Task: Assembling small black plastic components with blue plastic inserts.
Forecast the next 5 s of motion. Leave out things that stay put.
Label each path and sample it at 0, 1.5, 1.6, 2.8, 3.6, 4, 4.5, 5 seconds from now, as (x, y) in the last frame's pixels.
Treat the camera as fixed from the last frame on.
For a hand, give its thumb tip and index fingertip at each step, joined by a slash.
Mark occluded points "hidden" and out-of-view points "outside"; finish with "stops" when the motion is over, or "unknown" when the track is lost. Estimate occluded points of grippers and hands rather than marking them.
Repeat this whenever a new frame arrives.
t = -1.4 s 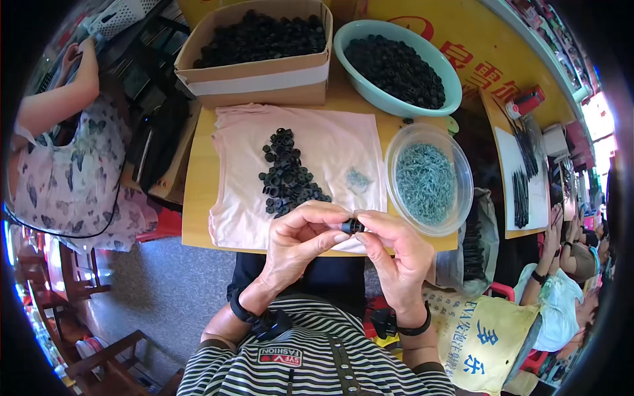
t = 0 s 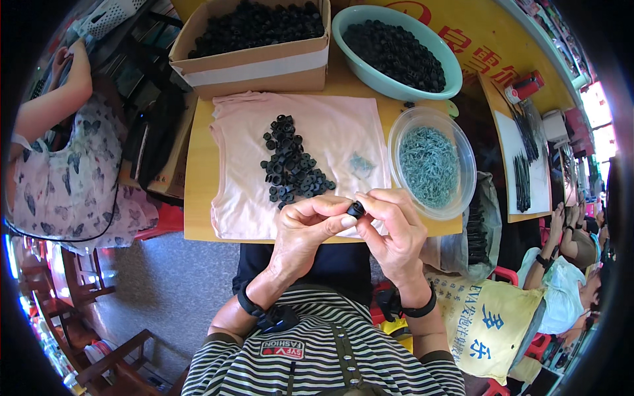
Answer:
black plastic cap assembly: (356, 209) (352, 190) (351, 188) hidden hidden hidden hidden hidden
left hand: (346, 223)/(346, 208) (345, 203)/(339, 185) (344, 203)/(337, 183) outside outside outside (313, 239)/(319, 230) (350, 186)/(354, 180)
right hand: (357, 217)/(361, 195) (355, 198)/(360, 175) (354, 197)/(359, 174) (398, 198)/(398, 182) (349, 205)/(348, 195) (339, 196)/(341, 181) (350, 202)/(351, 189) (370, 228)/(364, 208)

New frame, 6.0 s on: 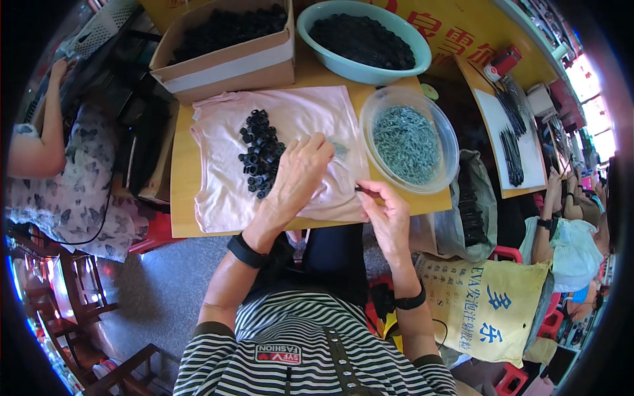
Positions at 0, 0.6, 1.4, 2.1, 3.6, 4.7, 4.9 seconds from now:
small black plastic disc: (358, 188) (357, 200) (331, 208) (343, 211) (348, 212) (365, 202) (365, 202)
small bluish spring insert: hidden (340, 199) hidden hidden (339, 216) (364, 205) (366, 206)
left hand: (326, 158)/(325, 156) (327, 205)/(328, 198) (317, 219)/(315, 210) (294, 197)/(293, 185) (319, 228)/(321, 200) (316, 225)/(318, 205) (315, 224)/(315, 205)
right hand: (360, 197)/(358, 183) (365, 204)/(352, 192) (336, 215)/(331, 201) (347, 216)/(345, 204) (352, 222)/(349, 202) (372, 205)/(359, 188) (372, 206)/(357, 190)

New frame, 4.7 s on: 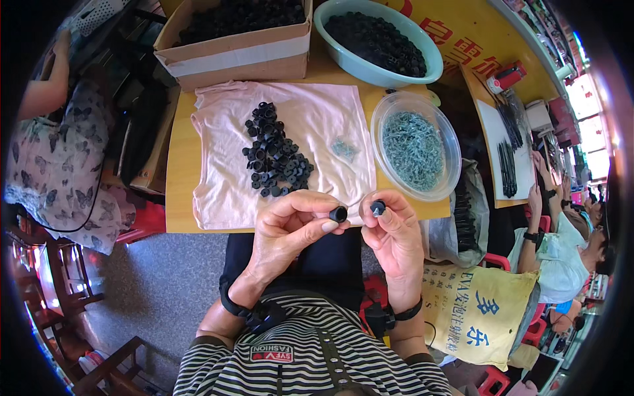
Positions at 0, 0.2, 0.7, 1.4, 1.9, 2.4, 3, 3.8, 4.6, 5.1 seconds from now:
small black plastic disc: (377, 208) (378, 208) (378, 201) (373, 205) (357, 207) (343, 218) (337, 218) (342, 212) (335, 196) (330, 181)
black plastic cap: (338, 213) (335, 213) (333, 215) (333, 214) (326, 214) (329, 219) (332, 218) (338, 213) (333, 197) (329, 181)
small bluish spring insert: (376, 211) (378, 212) (378, 204) (368, 206) (345, 210) (337, 218) hidden hidden hidden hidden
left hand: (327, 228)/(330, 208) (325, 227)/(328, 208) (327, 225)/(324, 208) (325, 224)/(325, 207) (317, 226)/(320, 204) (320, 231)/(321, 211) (323, 229)/(327, 210) (329, 222)/(331, 208) (322, 204)/(325, 194) (316, 189)/(322, 182)
right hand: (384, 212)/(371, 194) (385, 212)/(370, 196) (390, 207)/(373, 194) (388, 206)/(368, 197) (365, 219)/(365, 198) (348, 229)/(352, 209) (349, 230)/(344, 211) (344, 224)/(346, 200) (336, 206)/(339, 187) (332, 192)/(339, 170)

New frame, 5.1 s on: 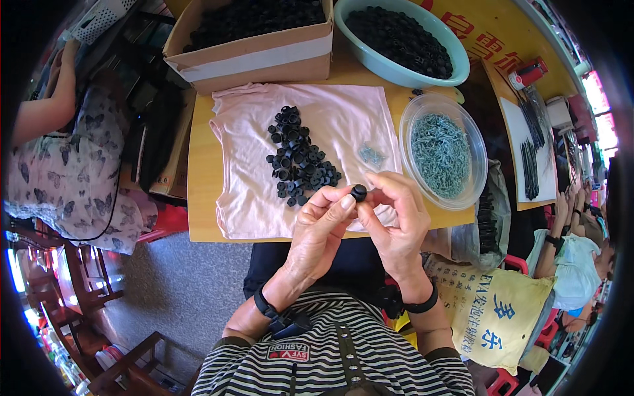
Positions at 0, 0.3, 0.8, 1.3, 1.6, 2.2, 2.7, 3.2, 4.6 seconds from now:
small black plastic disc: (360, 192) (361, 193) (359, 201) (370, 168) hidden hidden hidden hidden hidden
black plastic cap: (359, 192) (360, 193) (359, 201) (370, 168) hidden hidden hidden hidden hidden
small black plastic disc: hidden hidden hidden hidden hidden hidden (366, 167) hidden (367, 195)
left hand: (345, 200)/(351, 192) (339, 200)/(345, 198) (342, 202)/(357, 202) (325, 188)/(347, 182) (261, 186)/(273, 175) (280, 195)/(279, 185) (308, 179)/(308, 170) (359, 158)/(358, 149) (350, 196)/(341, 176)
right hand: (361, 203)/(370, 182) (361, 205)/(368, 183) (361, 210)/(366, 190) (376, 173)/(382, 155) (418, 52)/(427, 49) (330, 154)/(333, 146) (368, 176)/(372, 167) (373, 207)/(372, 200) (378, 201)/(364, 189)

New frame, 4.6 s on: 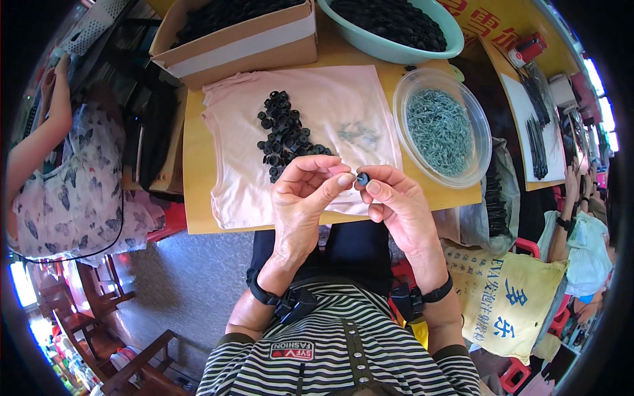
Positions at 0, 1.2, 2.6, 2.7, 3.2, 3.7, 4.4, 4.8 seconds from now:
small black plastic disc: (363, 178) (358, 186) (379, 207) (381, 207) (392, 195) (396, 200) (390, 209) (376, 212)
small bluish spring insert: (357, 177) (353, 190) (368, 212) (371, 212) (387, 199) (391, 204) (378, 211) (367, 212)
left hand: (344, 180)/(333, 160) (282, 172)/(271, 159) (352, 219)/(346, 192) (349, 219)/(346, 193) (353, 219)/(351, 192) (355, 221)/(351, 199) (355, 228)/(349, 203) (353, 228)/(347, 203)
right hand: (374, 184)/(360, 172) (364, 192)/(358, 179) (385, 218)/(380, 195) (389, 216)/(382, 194) (404, 200)/(389, 188) (406, 206)/(393, 188) (394, 219)/(396, 199) (380, 222)/(385, 203)

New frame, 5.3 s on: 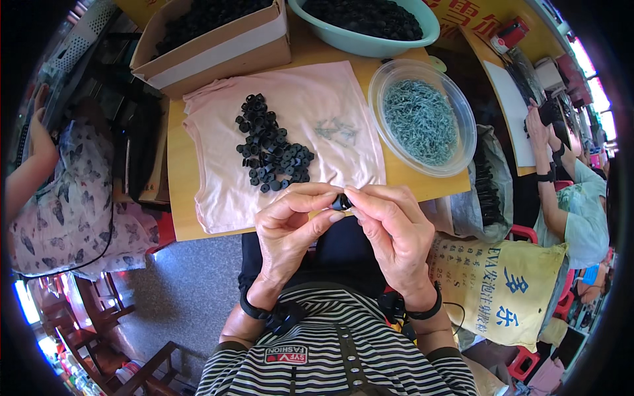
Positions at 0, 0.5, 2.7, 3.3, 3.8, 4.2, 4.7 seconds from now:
small black plastic disc: hidden hidden (291, 128) hidden hidden hidden (343, 172)
right hand: (358, 215)/(354, 192) (348, 206)/(346, 180) (297, 132)/(298, 126) (357, 183)/(354, 175) (343, 193)/(341, 185) (344, 190)/(343, 180) (345, 187)/(345, 175)

